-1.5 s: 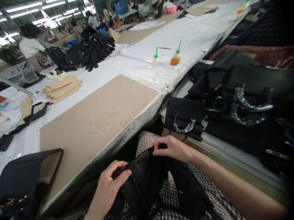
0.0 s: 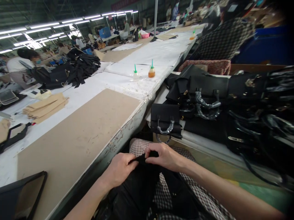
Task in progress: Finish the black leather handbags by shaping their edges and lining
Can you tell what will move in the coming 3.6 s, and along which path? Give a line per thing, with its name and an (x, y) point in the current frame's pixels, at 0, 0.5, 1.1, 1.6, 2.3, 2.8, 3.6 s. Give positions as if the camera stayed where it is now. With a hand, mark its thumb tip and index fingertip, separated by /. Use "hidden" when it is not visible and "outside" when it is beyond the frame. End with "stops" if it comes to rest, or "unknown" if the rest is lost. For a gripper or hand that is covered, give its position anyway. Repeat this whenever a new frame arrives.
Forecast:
black leather handbag: (147, 189) (151, 188) (155, 191) (166, 193) (178, 202) (176, 202) (172, 201)
left hand: (138, 161)/(136, 169) (139, 164)/(136, 171) (157, 160)/(159, 157) (165, 167)/(173, 159) (167, 175)/(166, 176) (169, 175)/(164, 179) (168, 173)/(163, 176)
right hand: (147, 160)/(147, 159) (150, 157)/(150, 157) (158, 160)/(152, 145) (197, 184)/(192, 160) (206, 184)/(191, 183) (203, 184)/(196, 190) (215, 194)/(207, 198)

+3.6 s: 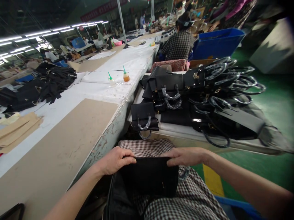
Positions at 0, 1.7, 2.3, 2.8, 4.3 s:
black leather handbag: (140, 182) (136, 175) (129, 175) (116, 177) (124, 173)
left hand: (135, 161)/(134, 165) (114, 178)/(115, 182) (118, 179)/(119, 185) (99, 180)/(105, 175) (119, 153)/(121, 156)

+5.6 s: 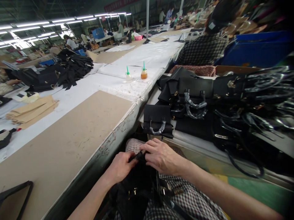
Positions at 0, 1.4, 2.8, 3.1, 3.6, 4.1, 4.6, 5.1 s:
black leather handbag: (142, 186) (143, 182) (166, 199) (164, 207) (163, 199) (160, 200) (160, 201) (161, 204)
left hand: (138, 160)/(138, 163) (135, 161)/(135, 165) (150, 169)/(150, 170) (150, 189)/(155, 180) (152, 176)/(153, 177) (150, 178)/(150, 178) stops
right hand: (147, 164)/(150, 163) (145, 150)/(147, 146) (198, 191)/(184, 158) (191, 193)/(176, 172) (181, 185)/(172, 174) (183, 184)/(173, 176) (188, 187)/(186, 194) (188, 185)/(187, 198)

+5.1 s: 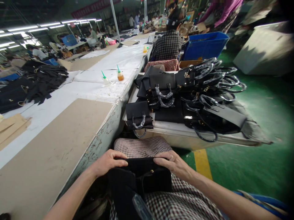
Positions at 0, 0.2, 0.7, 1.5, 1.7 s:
black leather handbag: (138, 180) (138, 181) (139, 183) (144, 179) (145, 175)
left hand: (128, 164)/(129, 164) (128, 165)/(130, 164) (129, 158)/(129, 158) (110, 164)/(113, 151) (147, 214)/(133, 172)
right hand: (156, 158)/(158, 169) (158, 159)/(165, 171) (129, 167)/(132, 167) (127, 150)/(126, 149) (130, 146)/(130, 145)

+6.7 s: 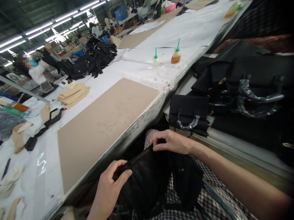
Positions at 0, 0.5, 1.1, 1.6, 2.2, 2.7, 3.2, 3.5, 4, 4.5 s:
black leather handbag: (156, 180) (159, 179) (158, 191) (165, 194) (169, 181) (193, 202) (195, 193) (197, 195) (203, 202) (193, 197)
left hand: (126, 168)/(126, 163) (133, 167)/(134, 166) (154, 157)/(148, 167) (149, 178)/(149, 162) (174, 165)/(175, 155) (174, 186)/(186, 175) (185, 170)/(188, 164) (188, 165)/(189, 166) (191, 167)/(188, 169) (191, 173)/(193, 168)
right hand: (154, 150)/(156, 149) (158, 148)/(161, 148) (159, 153)/(158, 147) (160, 159)/(160, 150) (204, 186)/(205, 156) (235, 198)/(218, 184) (232, 184)/(215, 178) (236, 187)/(221, 185) (213, 188)/(212, 185) (189, 170)/(199, 178)

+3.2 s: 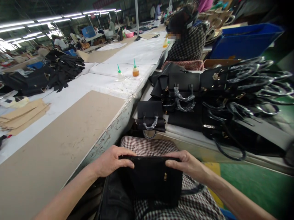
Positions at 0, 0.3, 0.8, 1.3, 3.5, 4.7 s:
black leather handbag: (145, 182) (147, 183) (150, 187) (145, 186) (145, 173) (116, 179)
left hand: (136, 164)/(140, 158) (138, 160)/(141, 161) (141, 161)/(142, 163) (141, 166)/(144, 161) (122, 192)/(123, 200) (98, 180)/(101, 180)
right hand: (167, 163)/(161, 164) (169, 165)/(164, 167) (155, 172)/(158, 170) (143, 163)/(150, 168) (160, 151)/(156, 150) (119, 148)/(122, 149)

